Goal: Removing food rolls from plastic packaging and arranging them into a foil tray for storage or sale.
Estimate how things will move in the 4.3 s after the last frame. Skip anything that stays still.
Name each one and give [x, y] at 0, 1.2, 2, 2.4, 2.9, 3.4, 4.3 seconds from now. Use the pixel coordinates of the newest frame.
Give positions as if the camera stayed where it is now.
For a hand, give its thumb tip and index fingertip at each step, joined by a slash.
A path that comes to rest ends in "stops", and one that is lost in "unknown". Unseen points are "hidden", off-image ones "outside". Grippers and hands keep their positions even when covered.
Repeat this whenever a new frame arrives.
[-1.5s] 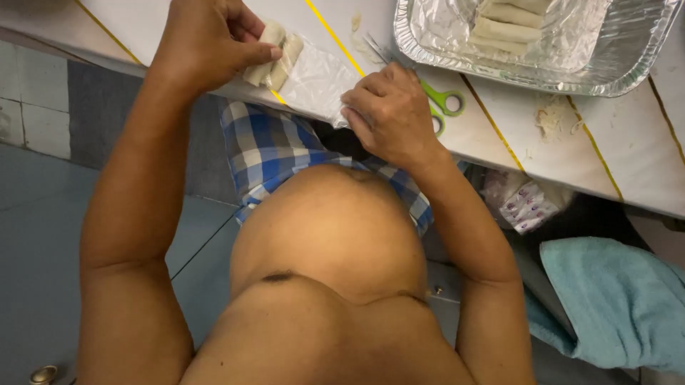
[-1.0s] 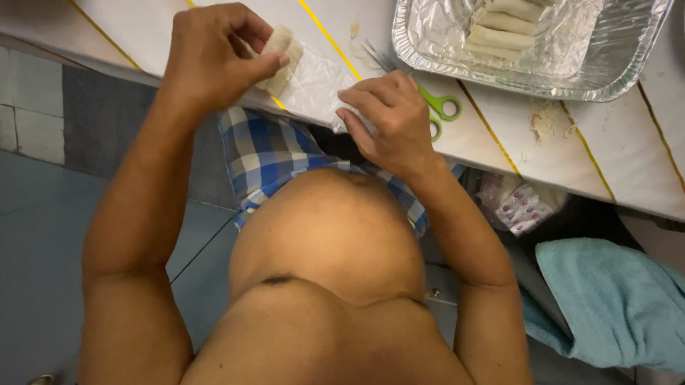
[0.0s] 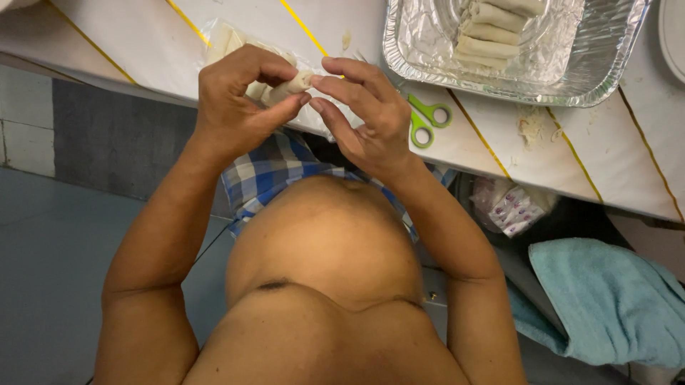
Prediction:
white spring roll: [291, 87] [293, 102] [287, 110] [259, 68] [268, 70] [268, 68] [275, 72]
left hand: [305, 91]/[292, 77] [302, 108]/[305, 93] [299, 111]/[300, 100] [270, 67]/[259, 59] [281, 64]/[270, 52] [285, 67]/[269, 55] [290, 73]/[268, 66]
right hand: [316, 97]/[316, 81] [308, 101]/[313, 93] [304, 101]/[307, 97] [296, 106]/[298, 93] [304, 127]/[310, 99] [308, 120]/[319, 100] [296, 125]/[297, 93]

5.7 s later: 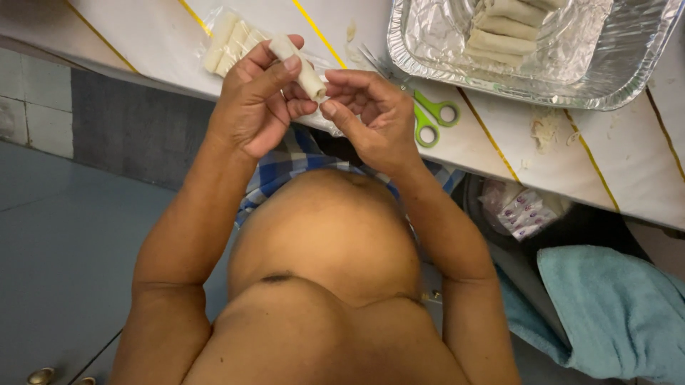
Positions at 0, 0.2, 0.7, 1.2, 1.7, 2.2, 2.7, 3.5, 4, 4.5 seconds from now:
white spring roll: [298, 67] [300, 73] [301, 86] [303, 91] [307, 108] [306, 107] [307, 107] [303, 105] [308, 108] [329, 106]
left hand: [298, 62]/[300, 42] [300, 74]/[294, 49] [303, 90]/[294, 66] [308, 93]/[298, 79] [321, 124]/[317, 94] [322, 119]/[320, 98] [323, 115]/[320, 99] [319, 114]/[314, 95] [323, 116]/[319, 89] [340, 125]/[339, 85]
right hand: [324, 106]/[328, 78] [329, 106]/[338, 85] [334, 106]/[336, 96] [331, 111]/[337, 100] [344, 110]/[344, 99] [336, 111]/[342, 90] [344, 108]/[342, 93] [342, 109]/[341, 92] [327, 121]/[329, 103] [351, 110]/[344, 98]

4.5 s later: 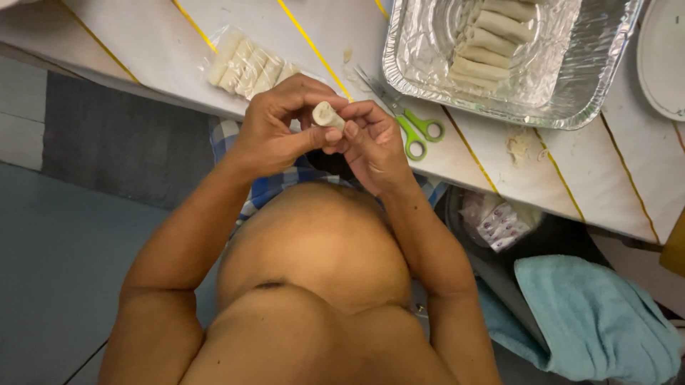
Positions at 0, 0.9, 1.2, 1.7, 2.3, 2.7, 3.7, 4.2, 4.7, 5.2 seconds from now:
white spring roll: [331, 119] [336, 121] [332, 124] [323, 127] [317, 127] [299, 122] [274, 79] [274, 79] [305, 89] [323, 97]
green-handled scissors: [401, 114] [401, 114] [401, 114] [401, 114] [401, 114] [401, 114] [401, 114] [405, 112] [402, 120] [412, 124]
left hand: [342, 136]/[342, 99] [342, 129]/[349, 104] [340, 132]/[343, 107] [339, 137]/[339, 114] [335, 135]/[330, 118] [311, 129]/[308, 117] [289, 76]/[270, 68] [289, 77]/[270, 68] [319, 88]/[305, 81] [337, 103]/[334, 88]
right hand: [349, 123]/[342, 113] [355, 133]/[360, 122] [353, 136]/[361, 122] [344, 131]/[350, 121] [340, 124]/[342, 118] [321, 132]/[323, 112] [412, 144]/[421, 135] [426, 139]/[430, 129] [429, 148]/[431, 132] [429, 151]/[434, 140]

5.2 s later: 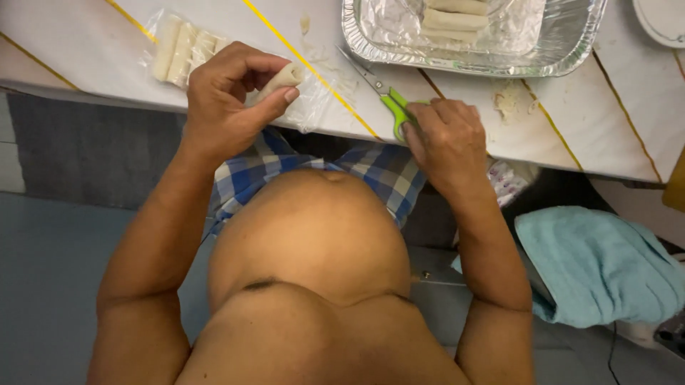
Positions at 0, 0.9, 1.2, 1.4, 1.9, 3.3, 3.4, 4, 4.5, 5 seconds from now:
white spring roll: [277, 83] [275, 84] [271, 77] [276, 68] [281, 64] [285, 68] stops
green-handled scissors: [387, 96] [402, 115] [383, 138] [368, 131] [342, 129] [340, 131] [338, 131] [335, 130] [337, 129] [345, 128]
left hand: [294, 87]/[287, 70] [292, 87]/[285, 64] [293, 80]/[280, 58] [296, 72]/[288, 54] [309, 72]/[296, 48] [310, 87]/[300, 46] [310, 83]/[299, 55] [303, 80]/[301, 56] [304, 78]/[304, 52] [298, 75]/[301, 51]
right hand: [408, 124]/[411, 111] [417, 146]/[418, 118] [379, 180]/[387, 140] [358, 177]/[360, 137] [336, 176]/[336, 134] [331, 174]/[328, 136] [330, 174]/[327, 136] [327, 174]/[324, 136] [325, 170]/[325, 136] [330, 169]/[329, 136]

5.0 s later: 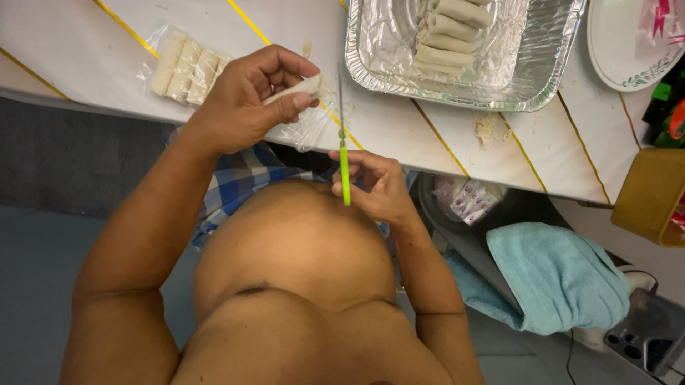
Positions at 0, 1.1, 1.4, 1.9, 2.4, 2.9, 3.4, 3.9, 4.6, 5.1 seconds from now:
left hand: [312, 99]/[314, 76] [310, 101]/[310, 83] [310, 99]/[310, 81] [308, 92]/[312, 78] [309, 97]/[307, 85] [308, 102]/[313, 92] [308, 105]/[313, 94] [303, 96]/[310, 92] [304, 99]/[315, 101] [305, 101]/[314, 109]

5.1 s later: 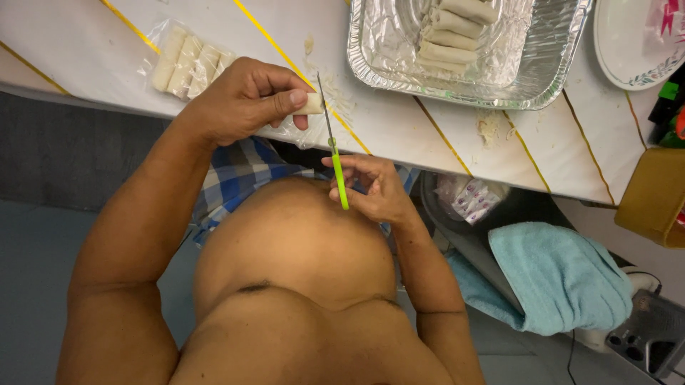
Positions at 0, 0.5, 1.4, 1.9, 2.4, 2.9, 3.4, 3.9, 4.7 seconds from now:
white spring roll: [293, 104] [291, 94] [288, 89] [292, 87] [282, 86] [288, 93] [293, 100] [293, 107] [288, 112]
green-handled scissors: [334, 151] [343, 149] [334, 152] [353, 146] [366, 121] [361, 111] [341, 105] stops
left hand: [307, 98]/[316, 107] [308, 101]/[312, 85] [315, 107]/[305, 80] [315, 96]/[315, 75] [305, 96]/[301, 71] [310, 106]/[307, 77] [318, 111]/[314, 87] [315, 115]/[318, 94] [313, 115]/[312, 93]
right hand: [328, 191]/[323, 161] [335, 194]/[331, 158] [328, 196]/[321, 164] [340, 186]/[344, 148] [384, 155]/[396, 131] [381, 146]/[386, 136] [340, 118]/[345, 102] [321, 112]/[323, 102] [310, 113]/[315, 108]

